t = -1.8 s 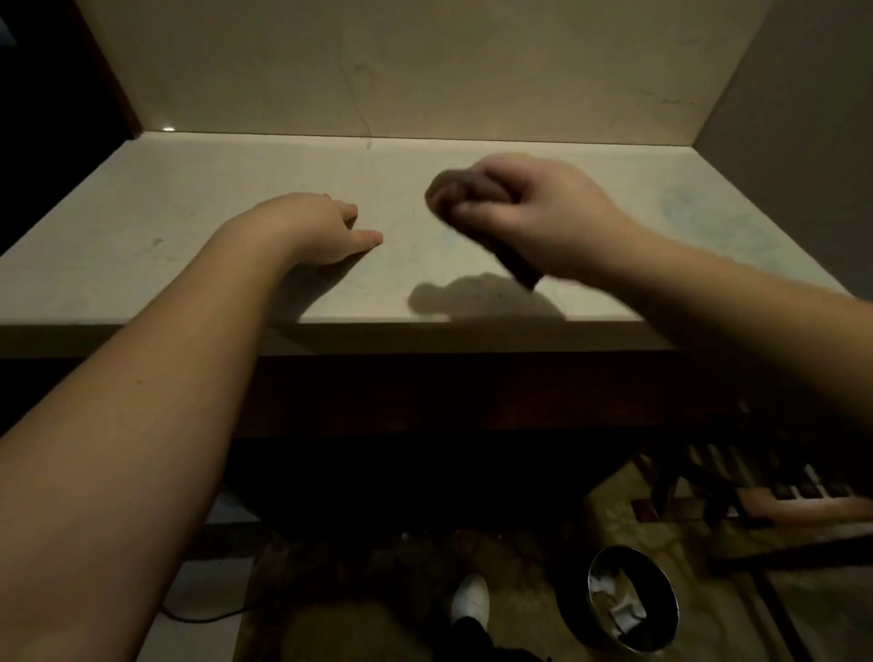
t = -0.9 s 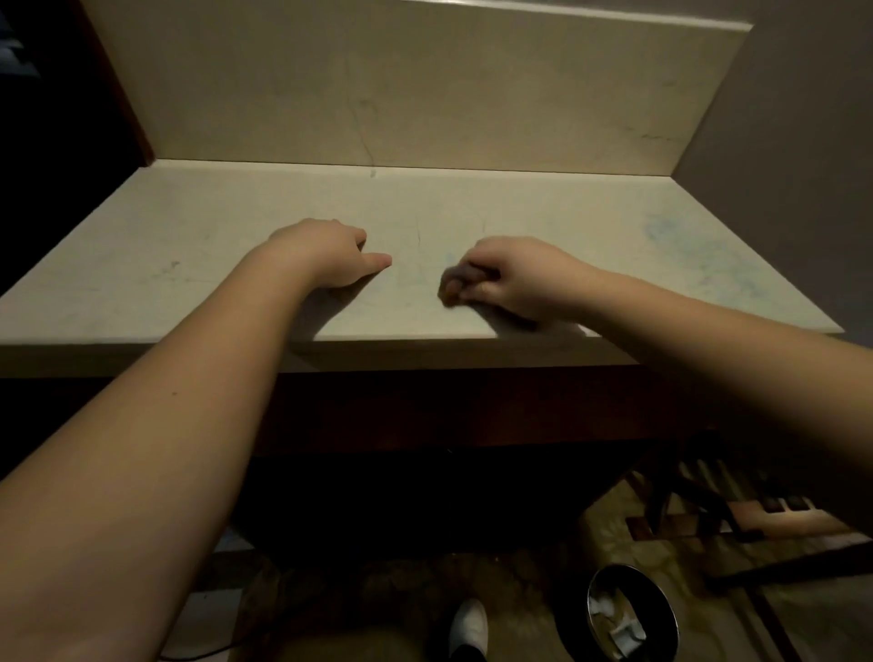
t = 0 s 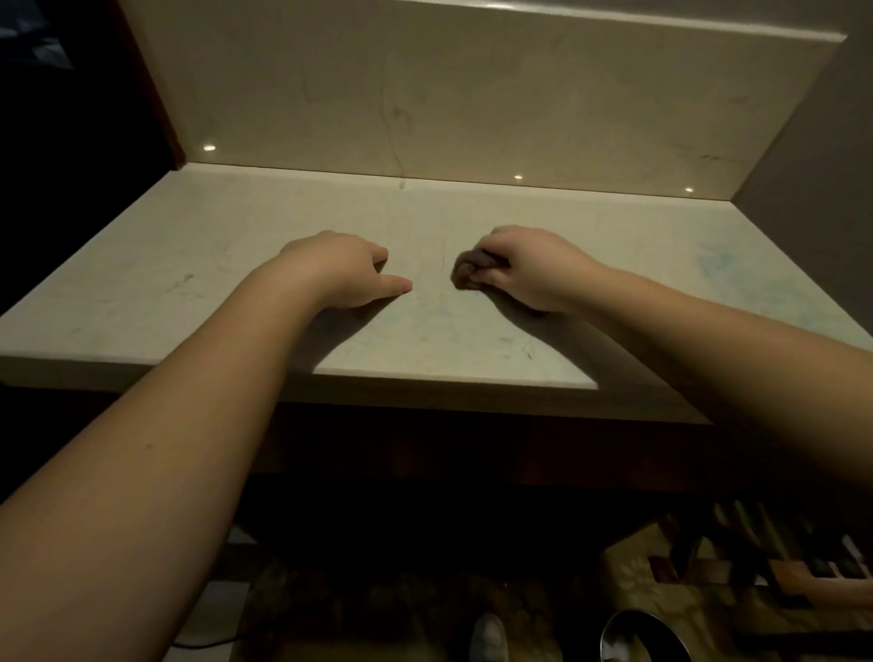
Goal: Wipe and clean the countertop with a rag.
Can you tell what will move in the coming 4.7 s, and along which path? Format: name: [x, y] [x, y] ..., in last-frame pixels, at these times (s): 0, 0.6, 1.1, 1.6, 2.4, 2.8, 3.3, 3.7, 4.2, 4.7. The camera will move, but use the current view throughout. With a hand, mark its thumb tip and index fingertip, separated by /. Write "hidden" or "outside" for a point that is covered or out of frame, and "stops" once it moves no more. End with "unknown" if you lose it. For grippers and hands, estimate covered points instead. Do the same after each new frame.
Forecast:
dark gray rag: [476, 263] [478, 248] [485, 279] [476, 297] [473, 209] [500, 183] [478, 183] [479, 180] [491, 186] [494, 198]
left hand: [407, 277]/[376, 262] [406, 280]/[377, 258] [408, 280]/[382, 254] [406, 280]/[383, 245] [432, 281]/[404, 260] [463, 280]/[427, 268] [457, 274]/[423, 269] [461, 269]/[428, 264] [461, 267]/[436, 248] [456, 264]/[436, 248]
right hand: [472, 265]/[475, 258] [474, 250]/[477, 244] [478, 282]/[480, 275] [472, 295]/[473, 291] [470, 215]/[478, 213] [497, 181]/[498, 181] [481, 181]/[485, 185] [484, 180]/[486, 186] [494, 180]/[498, 189] [490, 196]/[504, 199]

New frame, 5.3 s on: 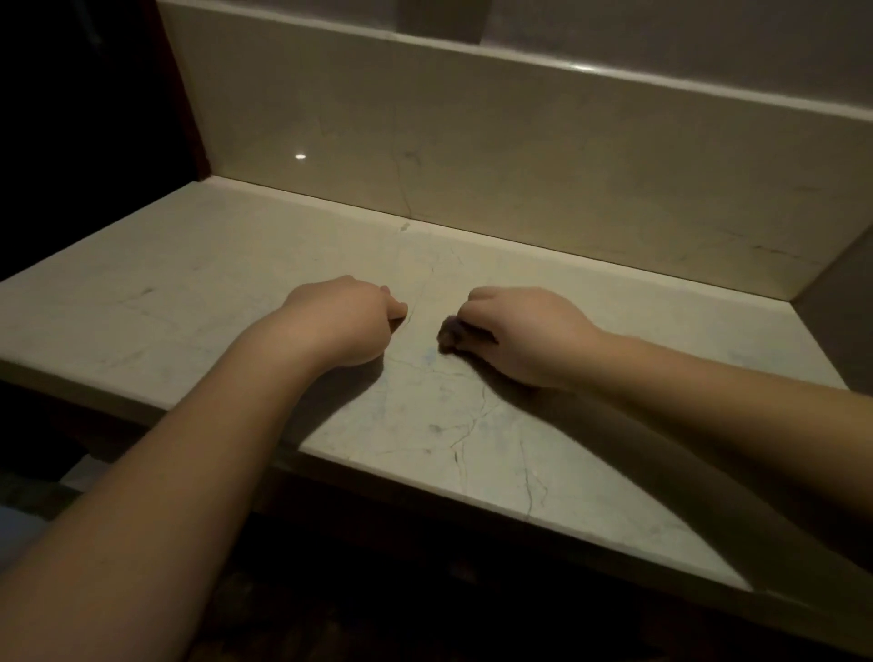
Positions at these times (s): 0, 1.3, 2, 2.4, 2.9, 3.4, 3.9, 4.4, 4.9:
dark gray rag: [462, 330] [480, 412] [445, 402] [506, 442] [524, 453] [534, 438] [527, 330] [529, 263] [530, 262]
left hand: [360, 312]/[398, 308] [370, 318]/[391, 313] [365, 327]/[380, 325] [433, 345]/[383, 337] [445, 357]/[386, 339] [448, 340]/[391, 334] [435, 322]/[398, 313] [431, 318]/[400, 307] [430, 316]/[403, 310]
right hand: [449, 328]/[466, 328] [464, 416]/[483, 403] [429, 402]/[448, 395] [488, 448]/[500, 440] [506, 465]/[526, 455] [521, 453]/[539, 440] [520, 334]/[530, 331] [526, 267]/[538, 273] [528, 260]/[536, 271]

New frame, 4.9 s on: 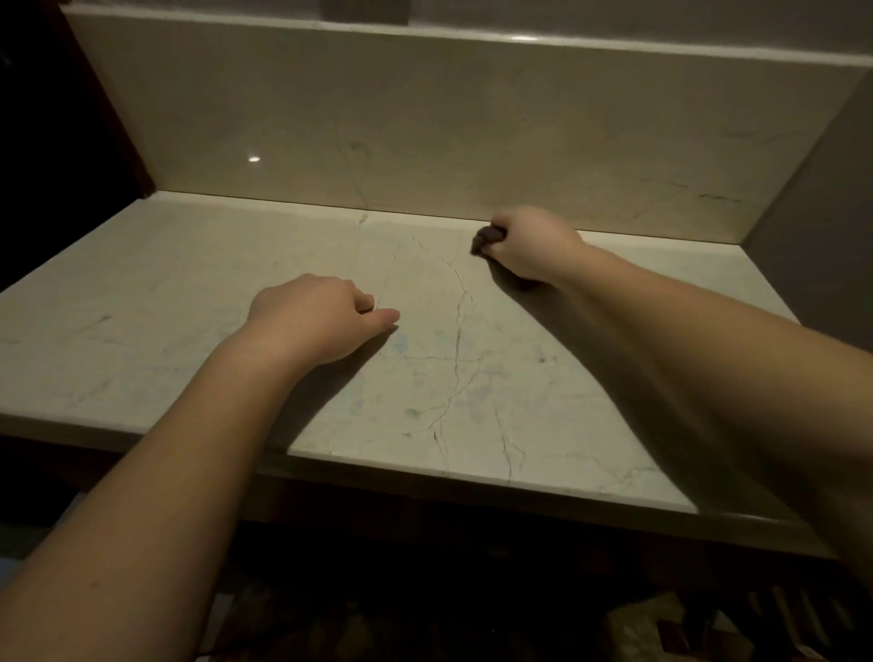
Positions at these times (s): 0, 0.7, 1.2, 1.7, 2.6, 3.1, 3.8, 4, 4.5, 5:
dark gray rag: [488, 239] [493, 218] [500, 226] [469, 254] [469, 231] [485, 262] [478, 318] [505, 410] [481, 388] [501, 422]
left hand: [395, 305]/[369, 302] [398, 309]/[367, 301] [396, 306]/[371, 291] [395, 304]/[371, 294] [392, 304]/[371, 298] [392, 307]/[367, 305] [395, 313]/[361, 319] [398, 318]/[361, 325] [401, 316]/[361, 324] [403, 304]/[363, 315]
right hand: [487, 237]/[496, 247] [501, 220]/[501, 222] [500, 231]/[508, 232] [470, 260]/[486, 258] [468, 234]/[473, 235] [484, 266]/[488, 266] [476, 316]/[478, 309] [503, 419]/[498, 401] [480, 397]/[476, 380] [504, 432]/[495, 414]

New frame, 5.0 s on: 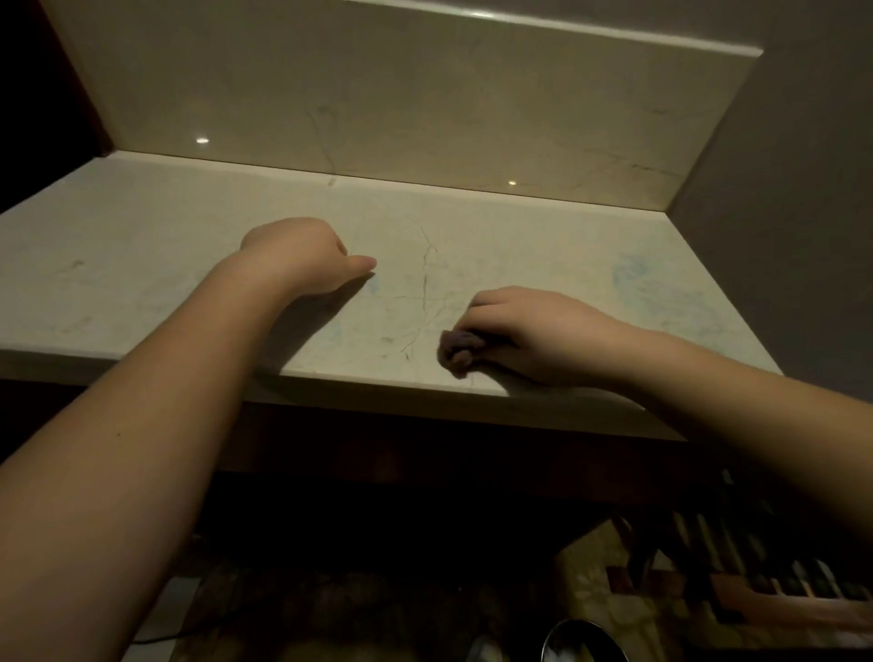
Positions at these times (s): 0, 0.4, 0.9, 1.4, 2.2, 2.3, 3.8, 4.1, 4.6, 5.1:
dark gray rag: [464, 343] [543, 385] [509, 296] [495, 225] [489, 227] [496, 230] [529, 209] [519, 201] [526, 217] [543, 268]
left hand: [374, 252]/[336, 267] [369, 251]/[337, 264] [431, 265]/[400, 248] [442, 283]/[402, 288] stops
right hand: [466, 349]/[458, 338] [557, 386]/[529, 378] [507, 304]/[508, 296] [493, 230]/[507, 230] [486, 233]/[500, 231] [489, 236]/[504, 235] [527, 214]/[530, 213] [521, 207]/[529, 211] [525, 222]/[535, 225] [539, 276]/[537, 270]

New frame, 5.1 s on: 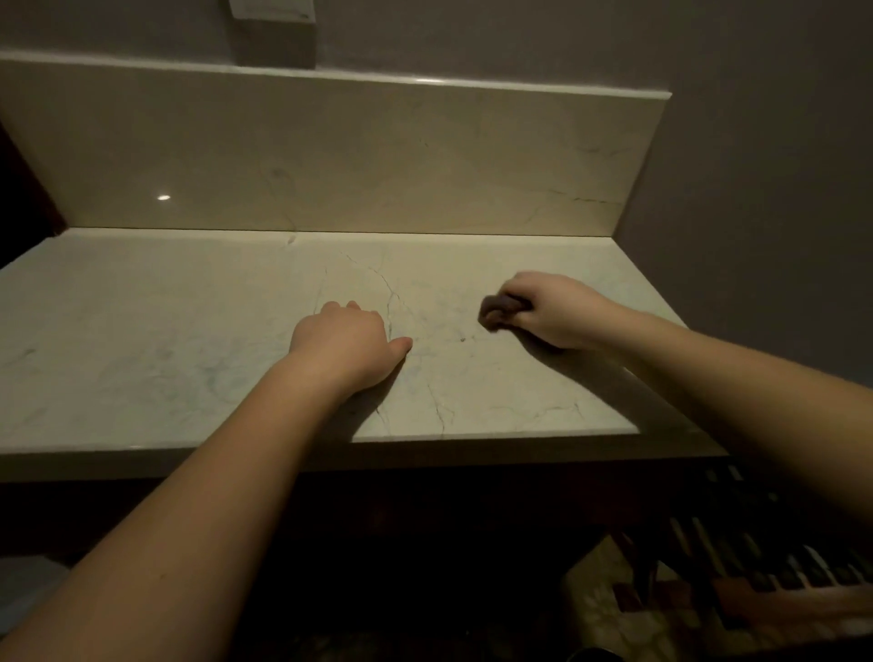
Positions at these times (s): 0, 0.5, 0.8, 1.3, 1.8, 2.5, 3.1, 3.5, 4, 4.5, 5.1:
dark gray rag: [502, 304] [544, 402] [474, 348] [533, 371] [564, 358] [542, 288] [531, 277] [510, 231] [583, 237] [589, 287] [593, 318]
left hand: [404, 332]/[367, 335] [405, 331]/[367, 335] [405, 331]/[364, 335] [408, 331]/[370, 337] [497, 353]/[467, 350] [513, 367]/[476, 364] [510, 367]/[473, 351] [509, 368]/[471, 346] [509, 367]/[474, 342] [509, 366]/[473, 343] [508, 368]/[470, 348]
right hand: [499, 312]/[496, 307] [553, 414]/[531, 404] [471, 356]/[465, 348] [534, 376]/[526, 372] [561, 365]/[559, 361] [548, 294]/[544, 293] [536, 283]/[542, 283] [514, 237]/[510, 240] [587, 240]/[590, 242] [590, 293]/[604, 290] [592, 329]/[595, 325]

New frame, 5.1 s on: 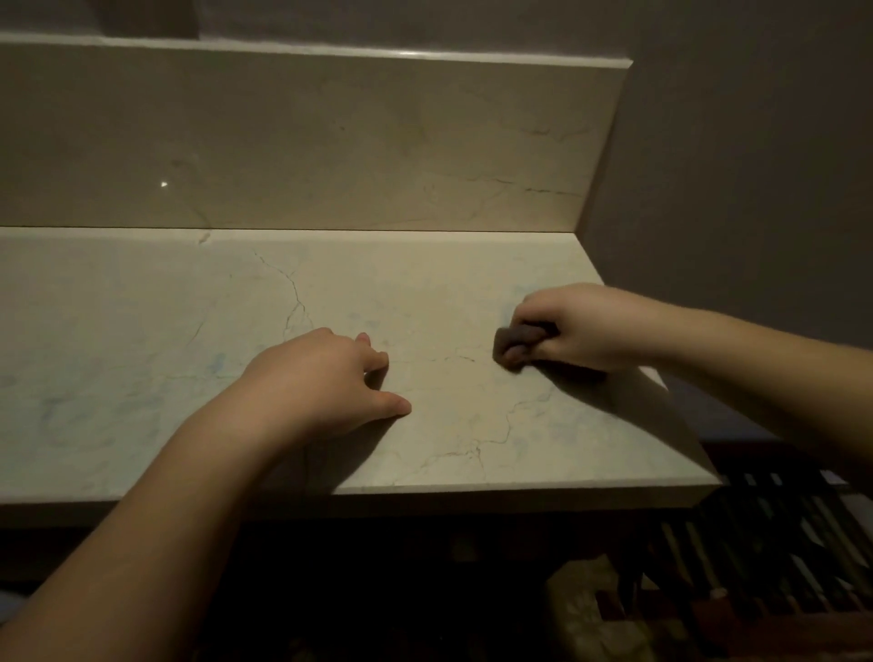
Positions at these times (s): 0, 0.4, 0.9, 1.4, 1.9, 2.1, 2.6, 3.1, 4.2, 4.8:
dark gray rag: [522, 337] [517, 331] [509, 332] [511, 337] [539, 218] [526, 235] [511, 279] [513, 349] [576, 439] [603, 453]
left hand: [409, 400]/[381, 370] [408, 401]/[380, 371] [408, 401]/[381, 373] [409, 401]/[381, 376] [416, 386]/[379, 387] [418, 372]/[379, 386] [416, 359]/[390, 359] [411, 359]/[385, 363] [396, 366]/[374, 374] [399, 364]/[375, 378]
right hand: [522, 349]/[525, 346] [519, 347]/[526, 338] [511, 351]/[511, 343] [511, 351]/[522, 349] [529, 230]/[532, 224] [525, 243]/[531, 243] [513, 285]/[507, 279] [518, 357]/[499, 349] [575, 458]/[562, 455] [608, 468]/[588, 464]

